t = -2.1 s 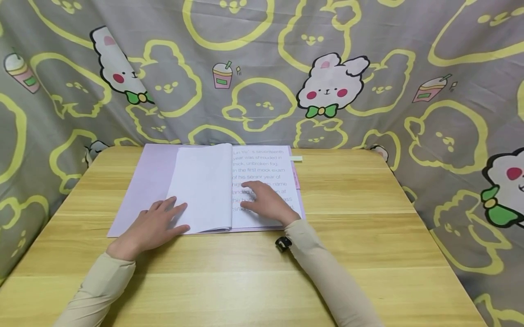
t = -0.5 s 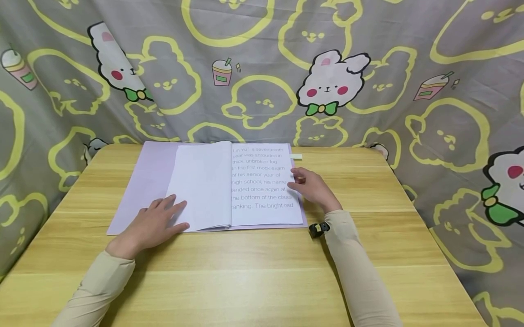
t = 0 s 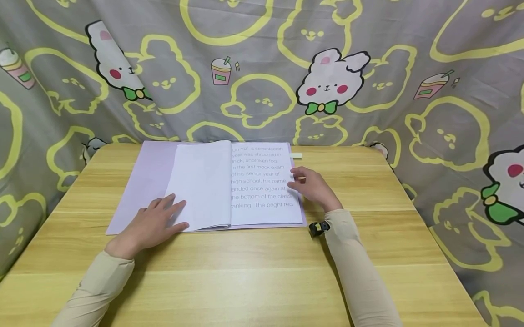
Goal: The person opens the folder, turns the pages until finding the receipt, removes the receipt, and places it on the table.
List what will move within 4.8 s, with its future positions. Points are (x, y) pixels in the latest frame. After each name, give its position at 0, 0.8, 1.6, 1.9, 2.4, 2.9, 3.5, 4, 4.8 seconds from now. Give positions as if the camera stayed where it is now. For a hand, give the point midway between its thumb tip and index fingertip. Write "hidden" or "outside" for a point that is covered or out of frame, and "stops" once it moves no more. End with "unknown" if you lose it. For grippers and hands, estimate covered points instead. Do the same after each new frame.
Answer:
page with large English text: (262, 182) (263, 181) (262, 182) (262, 181) (261, 181) (261, 180) (256, 178) (247, 178) (234, 180)
right hand: (290, 178) (293, 179) (291, 175) (287, 175) (281, 172) (273, 173) (259, 178) (252, 178) unknown

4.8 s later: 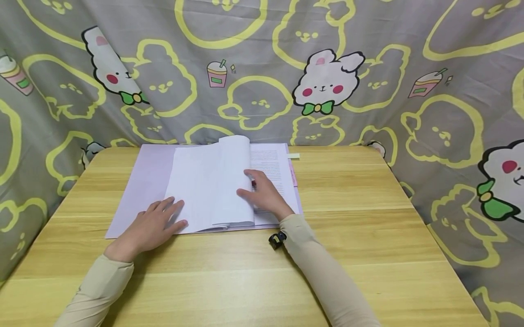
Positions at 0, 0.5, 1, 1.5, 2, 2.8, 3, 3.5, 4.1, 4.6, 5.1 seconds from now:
page with large English text: (232, 181) (224, 183) (212, 184) (204, 186) (201, 186) stops
page with small dense text: (269, 170) (269, 170) (269, 170) (269, 170) (269, 170) (269, 170) (269, 170) (269, 170) (261, 186) stops

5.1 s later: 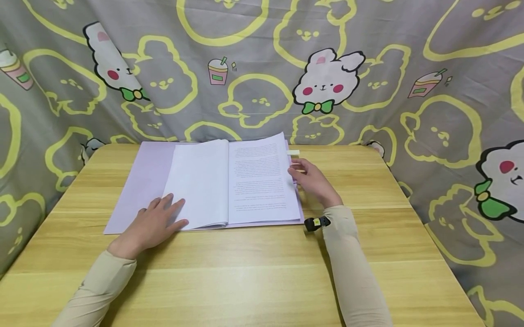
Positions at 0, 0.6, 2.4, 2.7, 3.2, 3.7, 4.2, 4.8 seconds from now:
page with small dense text: (260, 180) (260, 178) (257, 177) (250, 177) (242, 178) (234, 181) (222, 185) (210, 187)
right hand: (290, 165) (285, 167) (258, 174) (254, 178) (249, 183) (242, 187) (235, 192) (228, 197)

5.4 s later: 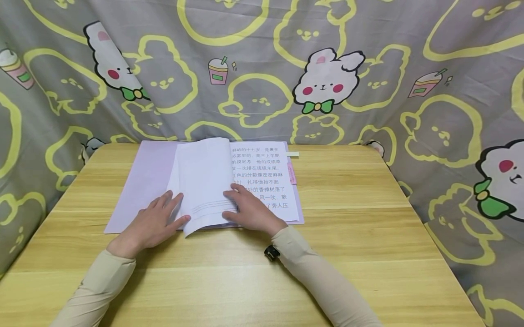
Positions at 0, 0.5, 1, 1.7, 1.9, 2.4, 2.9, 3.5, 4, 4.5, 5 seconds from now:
right hand: (223, 204) (221, 209) (227, 201) (280, 171) (287, 172) (289, 175) (287, 177) (286, 173) (282, 170) (277, 169) (270, 172)

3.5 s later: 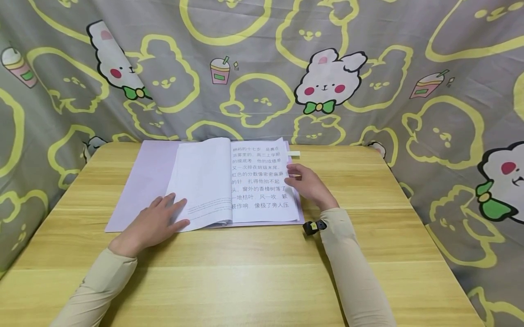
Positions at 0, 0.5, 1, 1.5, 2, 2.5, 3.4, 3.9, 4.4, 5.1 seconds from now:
page with large Chinese text: (263, 180) (261, 179) (260, 178) (261, 177) (260, 175) (254, 174) (238, 177) (229, 180) (217, 183) (204, 181)
right hand: (287, 173) (283, 170) (278, 169) (271, 172) (263, 176) (259, 179) (245, 182) (237, 184) (230, 186) (220, 191)

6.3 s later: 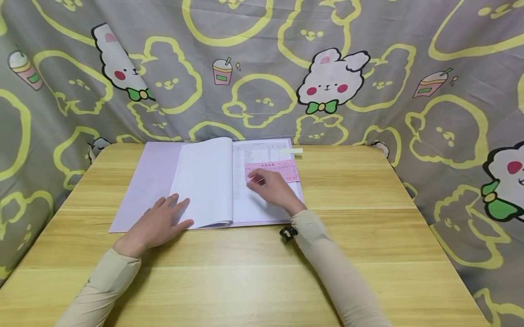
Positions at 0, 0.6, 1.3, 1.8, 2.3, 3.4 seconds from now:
right hand: (248, 181) (297, 162) (299, 174) (297, 175) (307, 175) unknown

